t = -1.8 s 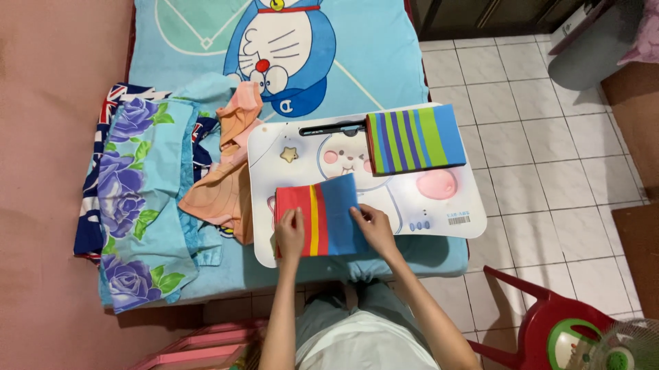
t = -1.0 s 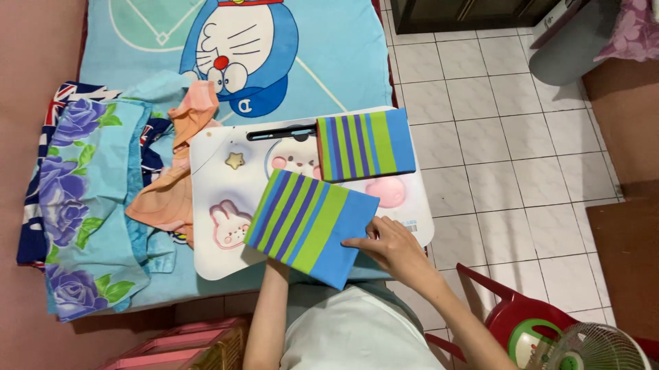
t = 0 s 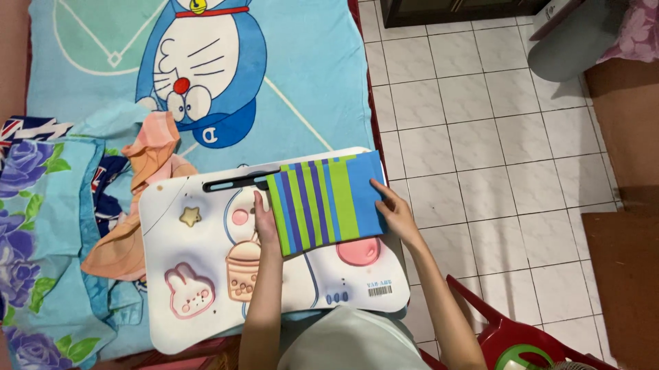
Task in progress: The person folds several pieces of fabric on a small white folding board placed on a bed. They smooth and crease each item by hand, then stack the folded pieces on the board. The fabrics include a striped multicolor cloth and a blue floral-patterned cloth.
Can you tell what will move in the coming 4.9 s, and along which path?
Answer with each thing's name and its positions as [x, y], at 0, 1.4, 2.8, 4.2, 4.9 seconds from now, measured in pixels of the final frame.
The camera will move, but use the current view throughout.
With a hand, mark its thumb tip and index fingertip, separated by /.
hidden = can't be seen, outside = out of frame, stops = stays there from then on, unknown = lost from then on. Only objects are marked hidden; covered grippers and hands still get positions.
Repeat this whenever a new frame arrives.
folded multicolor striped cloth: [326, 205] [330, 186] [328, 179] [331, 183] [331, 183]
left hand: [257, 199]/[279, 190] [282, 175]/[283, 172] [286, 169]/[284, 164] [326, 174]/[322, 152] [329, 173]/[323, 151]
right hand: [378, 205]/[371, 182] [378, 184]/[371, 164] [379, 181]/[374, 170] [328, 173]/[322, 151] [344, 168]/[345, 146]

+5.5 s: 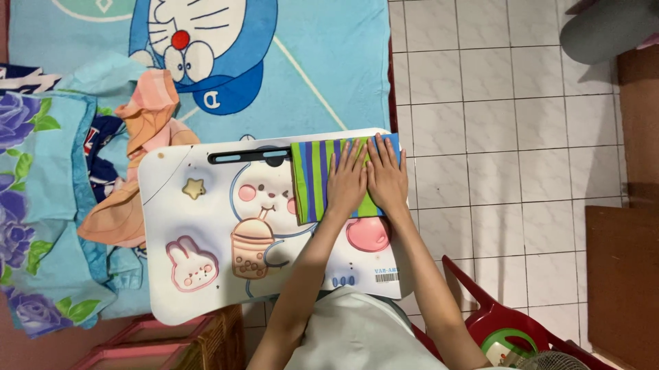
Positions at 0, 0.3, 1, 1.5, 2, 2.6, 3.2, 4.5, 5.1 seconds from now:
left hand: [366, 168]/[366, 144] [328, 145]/[309, 125] [336, 152]/[318, 132] [348, 158]/[337, 136] [356, 165]/[348, 141] [327, 177]/[306, 156] [330, 179]/[310, 158] [209, 280]/[179, 276] [113, 259]/[87, 256]
right hand: [368, 163]/[367, 139] [369, 163]/[370, 140] [371, 164]/[370, 142] [372, 165]/[371, 144] [373, 166]/[372, 144] [349, 173]/[348, 150] [380, 185]/[385, 162] [241, 265]/[224, 245] [117, 235]/[101, 222]

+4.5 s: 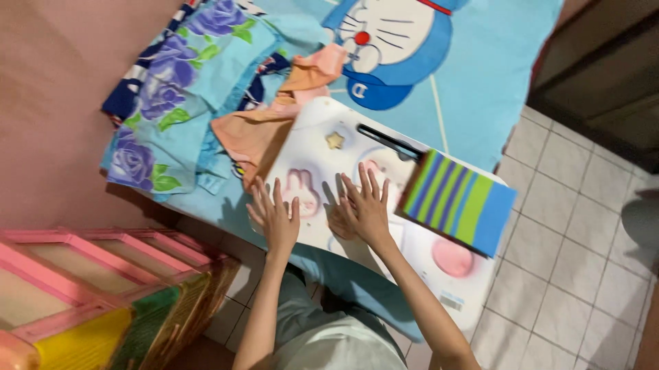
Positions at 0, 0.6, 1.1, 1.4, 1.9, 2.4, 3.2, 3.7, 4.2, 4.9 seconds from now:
blue floral cloth with purple roses: [187, 95] [187, 95] [187, 95] [187, 95] [189, 75] [206, 90] [220, 203] [243, 240] [308, 254] [357, 207]
left hand: [299, 198]/[279, 179] [219, 138]/[200, 123] [215, 121]/[193, 105] [215, 117]/[186, 100] [184, 116]/[185, 103] [193, 127]/[190, 114] [163, 190]/[142, 167] [178, 215]/[158, 199] [216, 207]/[225, 199] [309, 116]/[307, 108]
right hand: [341, 199]/[341, 175] [242, 121]/[237, 103] [239, 96]/[248, 91] [224, 92]/[228, 83] [226, 110]/[221, 75] [247, 106]/[236, 94] [247, 207]/[255, 206] [282, 244]/[282, 242] [403, 289]/[396, 264] [485, 220]/[488, 198]

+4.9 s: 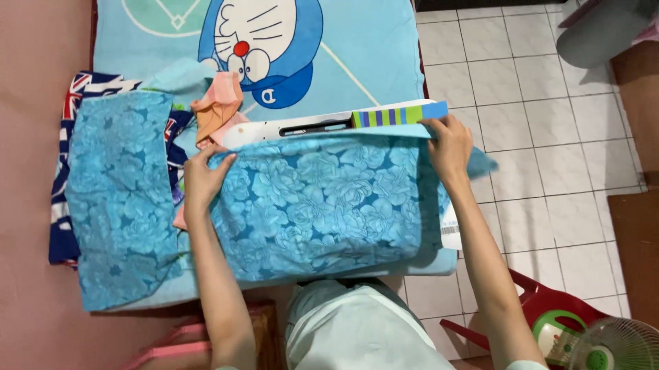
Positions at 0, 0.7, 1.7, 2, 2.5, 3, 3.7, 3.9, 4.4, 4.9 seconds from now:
blue floral cloth with purple roses: [324, 203] [323, 183] [340, 182] [334, 183] [341, 179] [345, 180] [352, 192] [352, 186] [332, 182] [332, 182]
left hand: [233, 158]/[227, 154] [364, 143]/[367, 125] [381, 137]/[382, 115] [366, 163]/[356, 138] [347, 199]/[333, 175] [350, 201]/[338, 176] [391, 225]/[387, 199] [387, 230]/[379, 206] [286, 287]/[277, 292] [279, 279]/[295, 275]
right hand: [431, 142]/[421, 124] [413, 121]/[424, 115] [461, 117]/[463, 117] [442, 183]/[436, 187] [472, 182]/[464, 194] [483, 196]/[478, 202] [514, 216]/[509, 216] [513, 226]/[503, 226] [397, 272]/[399, 253] [353, 256]/[351, 252]

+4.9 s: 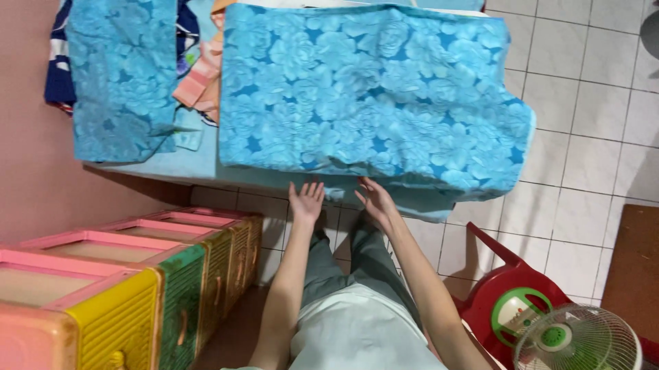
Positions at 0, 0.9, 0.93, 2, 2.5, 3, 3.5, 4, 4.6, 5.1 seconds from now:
blue floral cloth with purple roses: [369, 98] [365, 105] [363, 106] [378, 110] [413, 112] [414, 111] [376, 104] [346, 108] [333, 105] [344, 110]
left hand: [289, 180]/[304, 185] [248, 180]/[248, 182] [248, 181]/[246, 182] [376, 215]/[397, 190] [500, 234]/[521, 201] [503, 226]/[550, 193] [429, 180]/[435, 171] [348, 197]/[351, 181] [255, 169]/[251, 167] [269, 98]/[260, 91]
right hand: [366, 180]/[365, 177] [393, 196]/[386, 197] [395, 195]/[388, 197] [495, 204]/[483, 200] [546, 224]/[538, 224] [564, 190]/[555, 178] [514, 117]/[529, 85] [408, 91]/[417, 26] [277, 119]/[262, 96] [292, 60]/[276, 40]

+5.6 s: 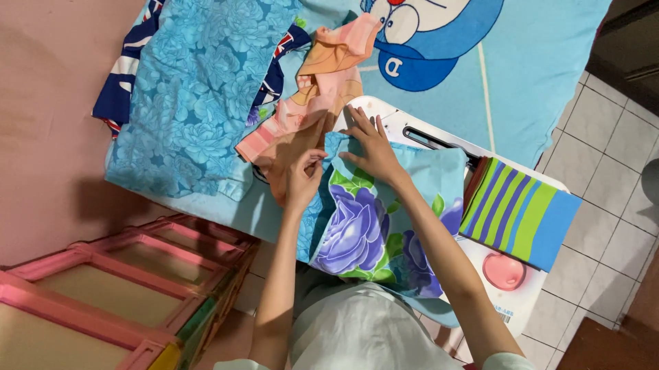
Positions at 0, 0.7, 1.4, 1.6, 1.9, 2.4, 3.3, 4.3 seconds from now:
blue floral cloth with purple roses: [383, 216] [379, 215] [368, 246] [369, 252] [380, 278] [425, 270] [435, 215] [445, 211]
left hand: [321, 163]/[328, 153] [320, 230]/[314, 226] [278, 264]/[271, 263] [272, 252]/[269, 248] [268, 241]/[268, 246] [336, 188]/[332, 197] [383, 121]/[380, 100] [386, 97]/[382, 89]
right hand: [339, 155]/[341, 134] [395, 138]/[394, 132] [446, 203]/[448, 204] [459, 223]/[452, 219] [506, 278]/[493, 272] [550, 296]/[551, 293] [548, 225]/[575, 215] [590, 227]/[597, 225]

